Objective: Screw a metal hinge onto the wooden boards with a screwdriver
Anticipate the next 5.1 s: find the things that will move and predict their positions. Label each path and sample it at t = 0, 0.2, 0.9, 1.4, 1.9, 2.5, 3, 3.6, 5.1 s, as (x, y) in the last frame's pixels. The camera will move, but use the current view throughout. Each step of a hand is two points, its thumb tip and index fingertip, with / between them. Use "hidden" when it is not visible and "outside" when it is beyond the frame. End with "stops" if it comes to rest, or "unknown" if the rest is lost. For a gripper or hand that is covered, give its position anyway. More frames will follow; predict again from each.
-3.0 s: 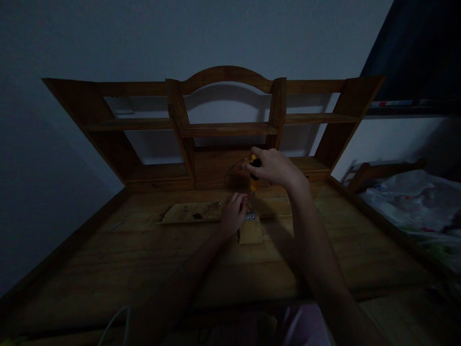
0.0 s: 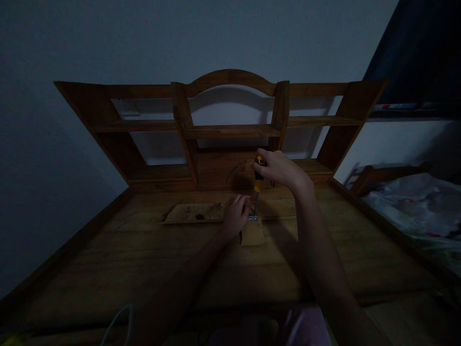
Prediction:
right hand: (253, 164)/(256, 163) (252, 166)/(256, 163) (253, 164)/(256, 161) (252, 167)/(253, 163) (254, 168)/(255, 163) (258, 173)/(253, 160) (258, 172)/(254, 160) (254, 173)/(251, 164) (251, 169)/(252, 164)

